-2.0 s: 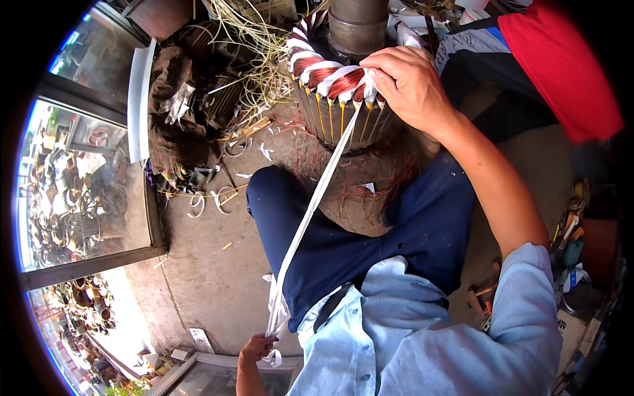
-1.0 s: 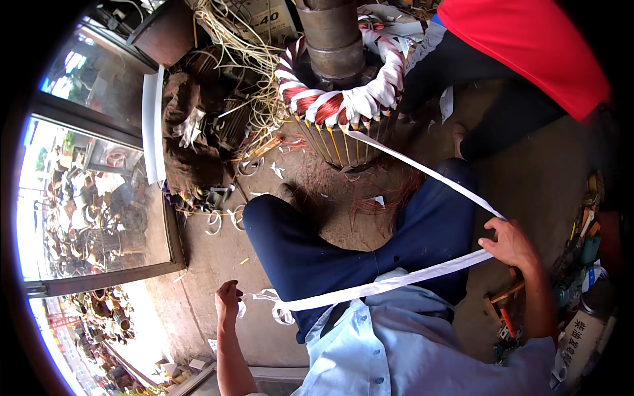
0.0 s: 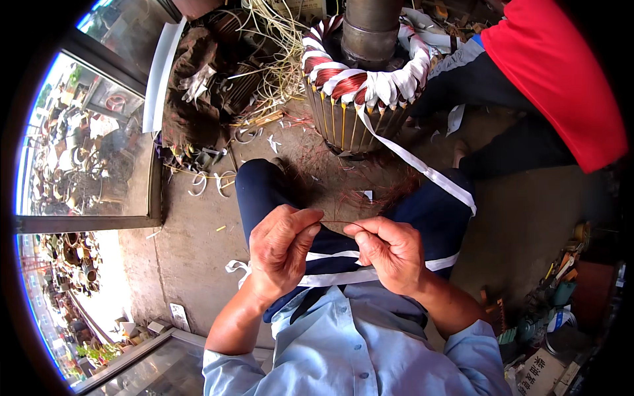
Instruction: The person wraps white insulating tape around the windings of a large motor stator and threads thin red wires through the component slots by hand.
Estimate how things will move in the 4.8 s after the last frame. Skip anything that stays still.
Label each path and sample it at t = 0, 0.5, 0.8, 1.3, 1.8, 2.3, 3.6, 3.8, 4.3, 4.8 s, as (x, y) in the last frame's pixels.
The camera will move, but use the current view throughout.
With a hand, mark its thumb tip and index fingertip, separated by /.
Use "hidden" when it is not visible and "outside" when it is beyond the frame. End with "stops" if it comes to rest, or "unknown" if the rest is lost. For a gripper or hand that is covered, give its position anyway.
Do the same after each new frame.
white insulating tape: (436, 263) (402, 241) (419, 185) (410, 158) (401, 157) (431, 150) (386, 160) (404, 171) (381, 165) (374, 162)
thin red wire: (337, 222) (372, 183) (415, 68) (394, 52) (391, 54) (390, 56) hidden hidden hidden (343, 156)
left hand: (316, 224)/(315, 214) (332, 187)/(329, 177) (377, 116)/(380, 126) (384, 130)/(381, 148) (357, 106)/(370, 109) (416, 148)/(411, 147) (354, 132)/(362, 127) (387, 181)/(394, 165) (357, 126)/(363, 113) (342, 175)/(343, 174)
right hand: (357, 235)/(348, 229) (432, 211)/(425, 199) (474, 96)/(465, 80) (436, 50)/(424, 43) (441, 50)/(428, 42) (422, 45)/(415, 39) (385, 67)/(387, 65) (387, 69)/(388, 67) (389, 66)/(381, 61) (407, 97)/(390, 75)

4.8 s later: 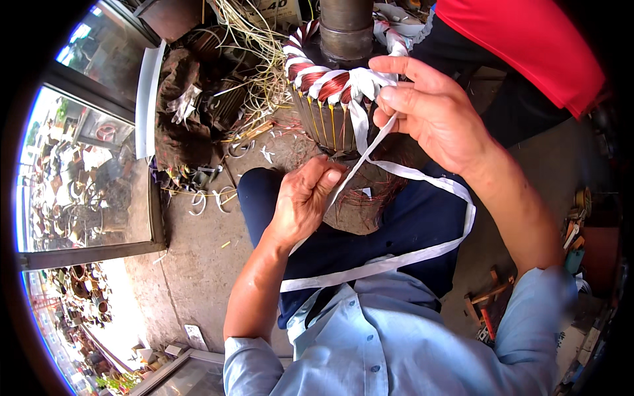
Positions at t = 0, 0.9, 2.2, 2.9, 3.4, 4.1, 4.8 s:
white insulating tape: (367, 156) (312, 138) (378, 158) (364, 164) (392, 171) (353, 163) (418, 160)
left hand: (338, 173)/(339, 173) (147, 351)/(149, 349) (241, 235)/(239, 240) (202, 245)/(210, 253) (334, 137)/(335, 144) (182, 335)/(186, 340) (343, 129)/(347, 140)
right hand: (389, 89)/(370, 71) (372, 165)/(371, 140) (401, 235)/(367, 175) (382, 264)/(352, 236) (456, 330)/(412, 293) (345, 197)/(329, 180) (462, 273)/(437, 278)

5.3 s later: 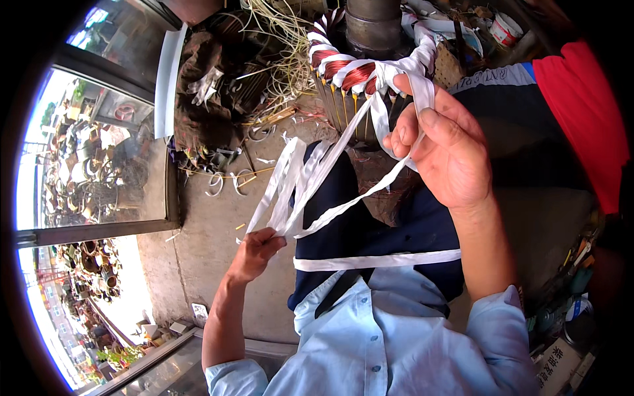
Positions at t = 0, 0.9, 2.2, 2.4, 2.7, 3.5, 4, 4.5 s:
white insulating tape: (332, 158) (396, 168) (394, 152) (391, 158) (415, 168) (343, 150) (385, 173) (300, 187)
left hand: (279, 242)/(276, 251) (308, 126)/(312, 132) (232, 208)/(242, 215) (318, 137)/(322, 145) (347, 148)/(346, 167) (218, 257)/(224, 266) (335, 149)/(330, 156) (294, 212)/(291, 221)
right hand: (431, 113)/(394, 82) (389, 311)/(374, 299) (393, 217)/(375, 198) (404, 275)/(386, 251) (428, 281)/(408, 250) unknown

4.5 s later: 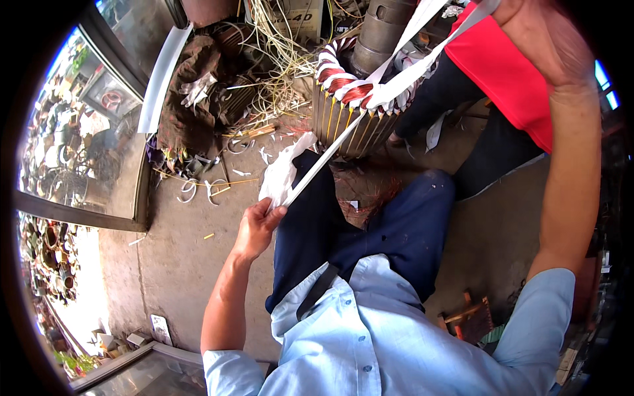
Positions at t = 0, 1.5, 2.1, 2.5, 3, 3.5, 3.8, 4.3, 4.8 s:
white insulating tape: (327, 158) (306, 178) (298, 201) (294, 215) (288, 234) (255, 263) (254, 275) (278, 234) (288, 219)
thin red wire: hidden hidden hidden hidden hidden hidden hidden (194, 179) (261, 174)
left hand: (285, 209)/(279, 219) (214, 299)/(215, 303) (196, 335)/(198, 340) (198, 361)/(201, 366) (182, 317)/(175, 322) (197, 253)/(195, 241) (179, 261)/(180, 241) (186, 199)/(185, 177) (216, 163)/(215, 149)

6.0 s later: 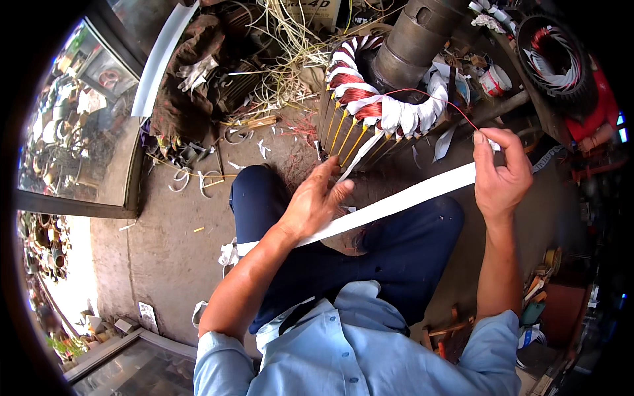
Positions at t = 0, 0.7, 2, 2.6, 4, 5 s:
white insulating tape: (396, 204) (416, 193) (363, 205) (282, 166) (322, 168) (365, 189)
thin red wire: (434, 96) (420, 90) (332, 148) hidden hidden hidden
left hand: (351, 185)/(335, 161) (380, 225)/(377, 195) (322, 158)/(323, 164) (111, 328)/(116, 334) (139, 322)/(143, 331) (248, 195)/(250, 205)
right hand: (479, 135)/(485, 131) (457, 95)/(457, 95) (409, 99)/(404, 84) (333, 200)/(321, 186) (344, 231)/(325, 203) (364, 292)/(345, 262)

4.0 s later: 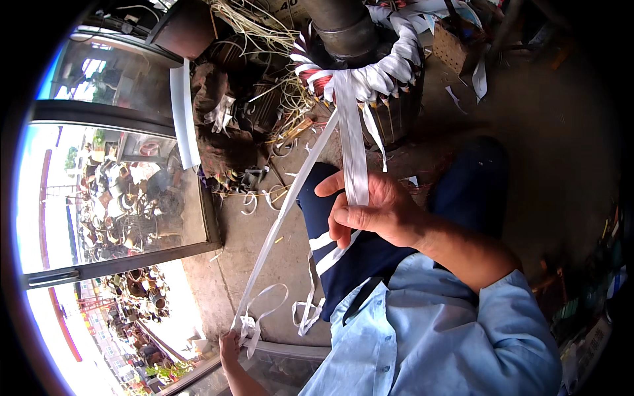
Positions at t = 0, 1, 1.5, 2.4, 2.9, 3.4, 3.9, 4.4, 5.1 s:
white insulating tape: (352, 153) (375, 165) (366, 170) (373, 162) (370, 180) (387, 174) (365, 181) (382, 185) (377, 162)
left hand: (233, 332)/(237, 338) (283, 204)/(289, 211) (229, 328)/(232, 332) (264, 232)/(271, 237) (233, 284)/(241, 287) (330, 138)/(342, 150) (245, 315)/(248, 319) (260, 197)/(273, 203) (275, 245)/(278, 249)
right hand: (338, 218)/(321, 196) (379, 273)/(360, 245) (345, 271)/(328, 256) (371, 271)/(352, 251) (359, 268)/(337, 250) (392, 288)/(375, 262) (351, 264)/(334, 246) (365, 284)/(349, 263) (419, 261)/(390, 215)

